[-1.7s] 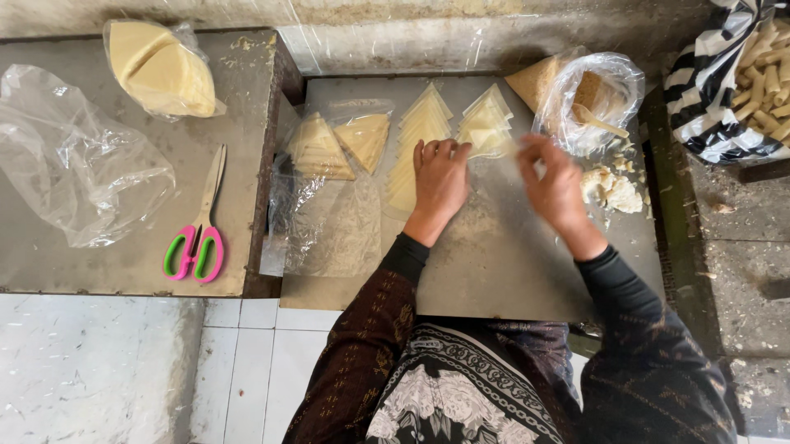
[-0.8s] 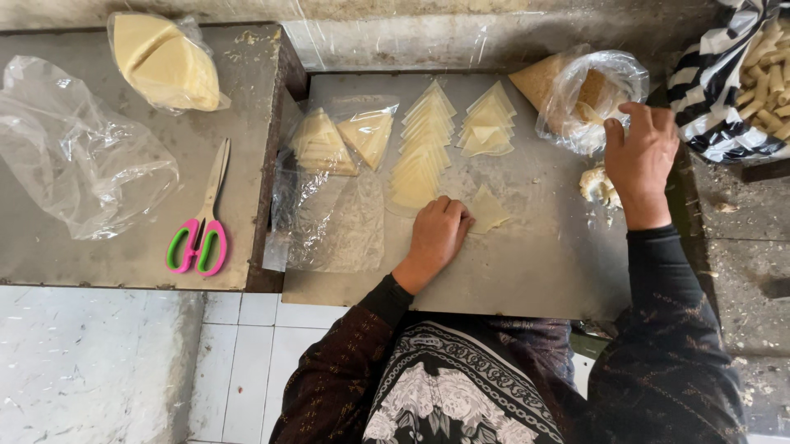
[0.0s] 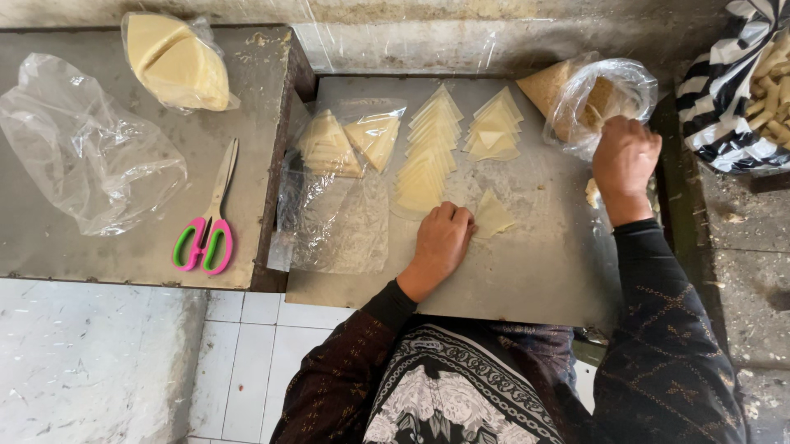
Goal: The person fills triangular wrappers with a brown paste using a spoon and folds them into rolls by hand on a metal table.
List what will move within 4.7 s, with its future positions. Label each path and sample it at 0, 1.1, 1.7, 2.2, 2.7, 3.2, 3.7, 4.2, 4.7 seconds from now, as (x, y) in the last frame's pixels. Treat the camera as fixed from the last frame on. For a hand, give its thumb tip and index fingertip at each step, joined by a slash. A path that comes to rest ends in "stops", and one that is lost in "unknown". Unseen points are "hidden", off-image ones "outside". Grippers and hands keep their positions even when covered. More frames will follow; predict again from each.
small plastic spoon: (599, 118) (509, 222) (500, 221) (500, 218) (499, 218) (531, 205) (600, 125) (593, 131) (593, 131)
left hand: (474, 228)/(467, 221) (458, 226)/(457, 219) (458, 225)/(456, 218) (459, 224)/(456, 217) (459, 224)/(456, 217) (460, 220)/(456, 216) (463, 217)/(460, 214) (466, 221)/(462, 213) (469, 227)/(468, 216)
right hand: (615, 129)/(612, 133) (528, 224)/(525, 218) (520, 231)/(514, 220) (523, 229)/(517, 219) (523, 229)/(515, 218) (554, 208)/(553, 206) (621, 140)/(617, 140) (514, 233)/(512, 223) (505, 233)/(503, 224)

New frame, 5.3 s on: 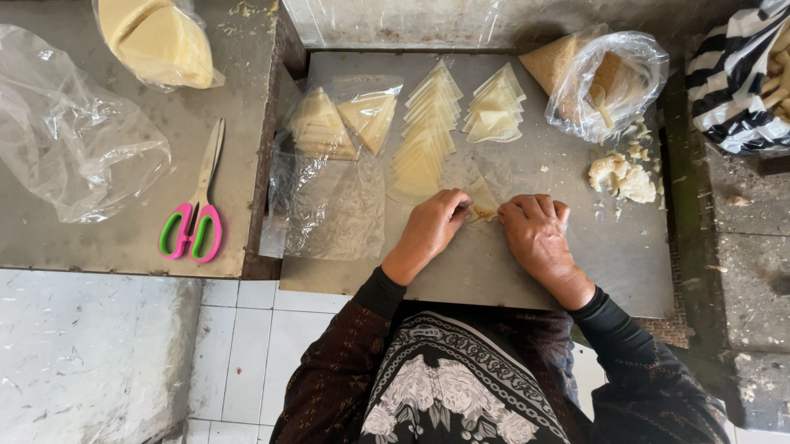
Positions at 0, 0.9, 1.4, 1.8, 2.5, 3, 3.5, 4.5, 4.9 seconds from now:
left hand: (469, 213)/(467, 201) (469, 215)/(470, 204) (469, 216)/(474, 200) (471, 216)/(470, 201) (472, 230)/(471, 210) (470, 221)/(470, 210) (469, 218)/(469, 209) (468, 216)/(467, 211) (473, 212)/(470, 208)
right hand: (503, 219)/(502, 211) (502, 223)/(500, 214) (502, 217)/(495, 204) (491, 214)/(491, 199) (491, 224)/(482, 209) (490, 217)/(482, 205) (488, 222)/(483, 214) (480, 225)/(479, 212) (485, 218)/(481, 214)

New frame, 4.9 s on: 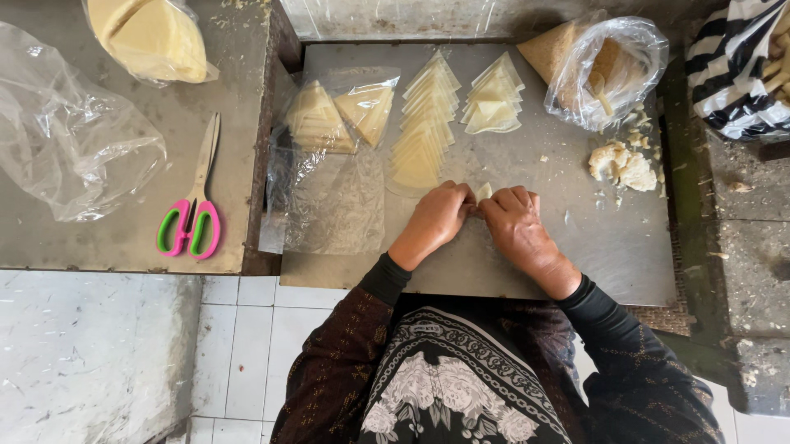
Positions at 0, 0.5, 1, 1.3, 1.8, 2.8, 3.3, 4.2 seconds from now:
triangular pastry wrapper: (479, 200) (478, 200) (478, 201) (479, 199) (479, 186) (541, 153) hidden hidden
left hand: (472, 207)/(469, 203) (473, 207)/(466, 203) (472, 203)/(464, 198) (473, 205)/(467, 200) (464, 190)/(474, 176) (476, 184)/(476, 167) (468, 183)/(467, 175) (462, 150)/(464, 131)
right hand: (485, 213)/(480, 208) (485, 212)/(482, 208) (485, 211)/(484, 203) (492, 212)/(485, 200) (502, 204)/(491, 170) (552, 161)/(551, 147) unknown

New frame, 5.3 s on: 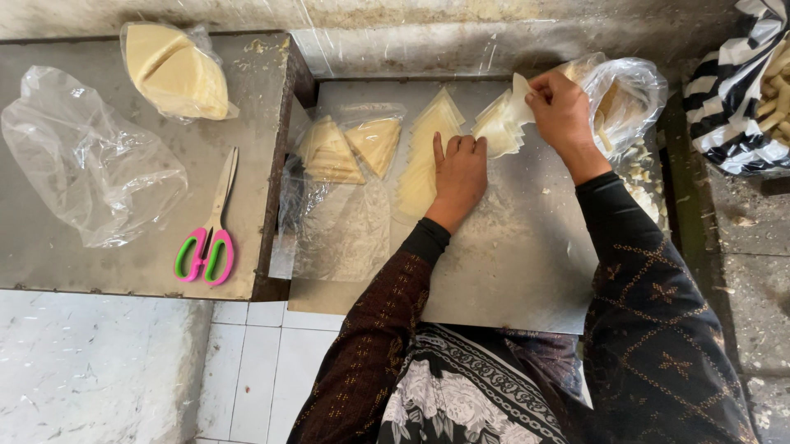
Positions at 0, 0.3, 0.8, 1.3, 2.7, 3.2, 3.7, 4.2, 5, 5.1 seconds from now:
small plastic spoon: (602, 133) (602, 133) (602, 133) (602, 133) (627, 120) (538, 197) (508, 208) (509, 210) (621, 143) (635, 124)
triangular pastry wrapper: (521, 101) (545, 102) (487, 206) (492, 216) stops
left hand: (475, 159)/(482, 139) (476, 161)/(480, 151) (469, 205)/(469, 203) (469, 223)/(465, 212) (465, 218)/(460, 209) stops
right hand: (528, 95)/(532, 85) (554, 100)/(559, 91) (492, 225)/(487, 216) (544, 193)/(545, 187) (646, 132)/(641, 127) (566, 201)/(560, 195) (529, 216)/(525, 209) (529, 221)/(527, 212) (653, 154)/(644, 155) (664, 136)/(656, 133)

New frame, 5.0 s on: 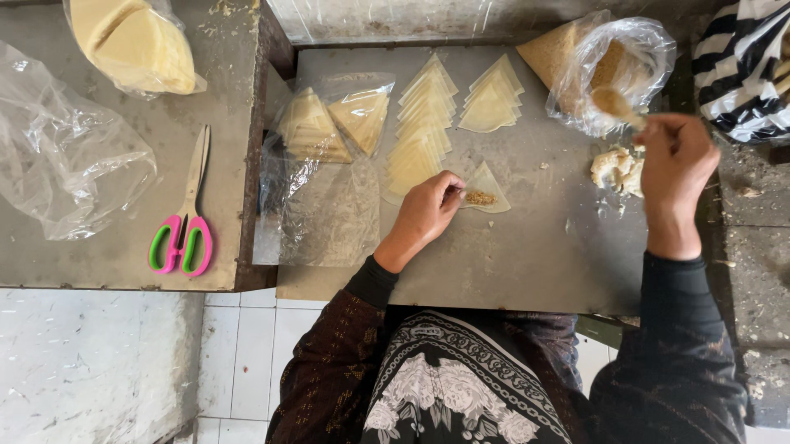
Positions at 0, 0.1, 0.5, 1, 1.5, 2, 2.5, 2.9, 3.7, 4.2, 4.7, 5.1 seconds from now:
small plastic spoon: (627, 113) (642, 93) (607, 100) stops
left hand: (461, 193)/(459, 186) (462, 193)/(460, 186) (457, 193)/(460, 183) (461, 199)/(466, 181) (472, 202)/(467, 181) (474, 205)/(471, 194) (476, 209)/(475, 196) (475, 209)/(475, 200) (467, 206)/(473, 200) (474, 196)/(471, 188) (472, 202)/(473, 193) (475, 194)/(471, 189)
right hand: (660, 125)/(650, 127) (672, 105)/(664, 102) (558, 172)/(561, 151) (510, 208)/(510, 197) (502, 203)/(501, 193) (496, 204)/(495, 196) (491, 212)/(486, 200) (489, 211)/(486, 197) (493, 204)/(488, 197) (493, 197)/(491, 188) (487, 200)/(484, 193) (486, 200)/(486, 194)

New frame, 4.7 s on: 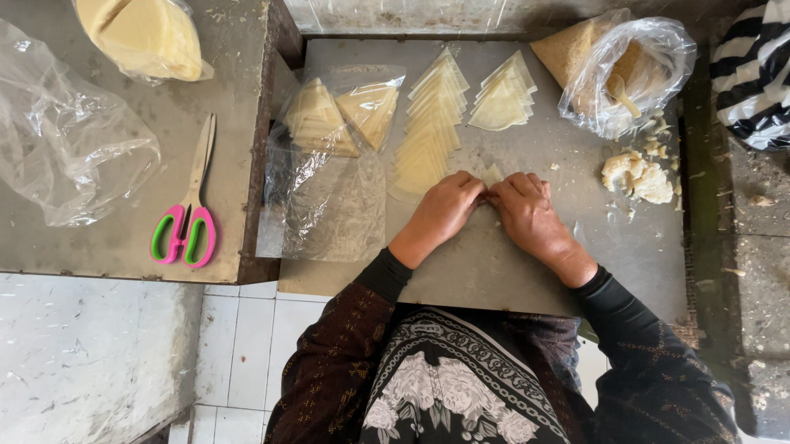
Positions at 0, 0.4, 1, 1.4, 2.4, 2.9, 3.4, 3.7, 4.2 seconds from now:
triangular pastry wrapper: (490, 186) (487, 186) (487, 182) (486, 184) (494, 159) hidden hidden hidden hidden
left hand: (478, 201)/(480, 192) (481, 193)/(477, 187) (479, 184)/(476, 180) (481, 182)/(476, 180) (467, 179)/(483, 152) (464, 168)/(476, 140) (464, 163)/(473, 139) (452, 158)/(460, 135) (456, 159)/(464, 140)
right hand: (495, 199)/(491, 191) (493, 199)/(493, 193) (493, 191)/(494, 185) (494, 190)/(492, 184) (493, 173)/(494, 145) (639, 121)/(622, 116) (712, 65)/(703, 70) (508, 137)/(500, 127) (518, 101)/(517, 99)

